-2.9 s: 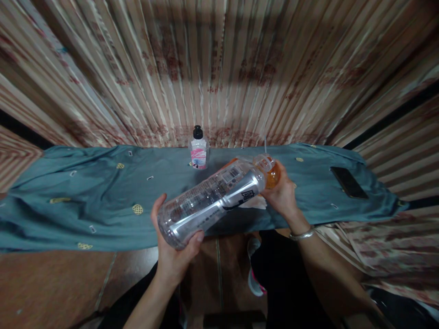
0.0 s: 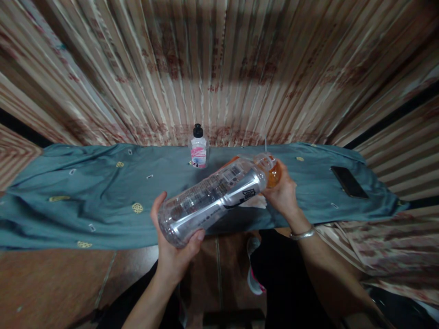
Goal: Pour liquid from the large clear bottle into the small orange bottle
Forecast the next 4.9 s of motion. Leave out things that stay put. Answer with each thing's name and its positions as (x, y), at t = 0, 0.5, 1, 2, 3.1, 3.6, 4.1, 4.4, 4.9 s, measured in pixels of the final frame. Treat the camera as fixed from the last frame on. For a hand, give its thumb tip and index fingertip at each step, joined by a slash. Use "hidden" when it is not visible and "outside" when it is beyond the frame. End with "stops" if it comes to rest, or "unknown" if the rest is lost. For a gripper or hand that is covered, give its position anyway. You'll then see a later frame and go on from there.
large clear bottle with silver label: (211, 200) (211, 199) (210, 199) (209, 199) hidden hidden (203, 195) stops

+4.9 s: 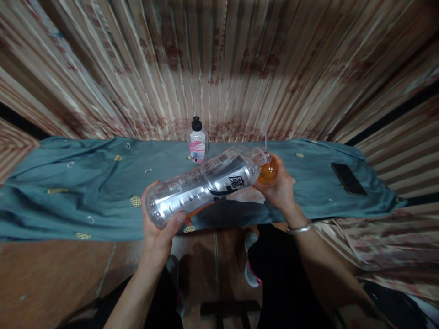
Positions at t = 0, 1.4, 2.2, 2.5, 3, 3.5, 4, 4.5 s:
large clear bottle with silver label: (202, 187) (203, 188) (203, 190) (203, 194) stops
left hand: (184, 212)/(158, 185) (182, 207)/(163, 180) (182, 214)/(160, 186) (183, 219)/(156, 189) (192, 222)/(158, 192) (195, 222)/(160, 194) stops

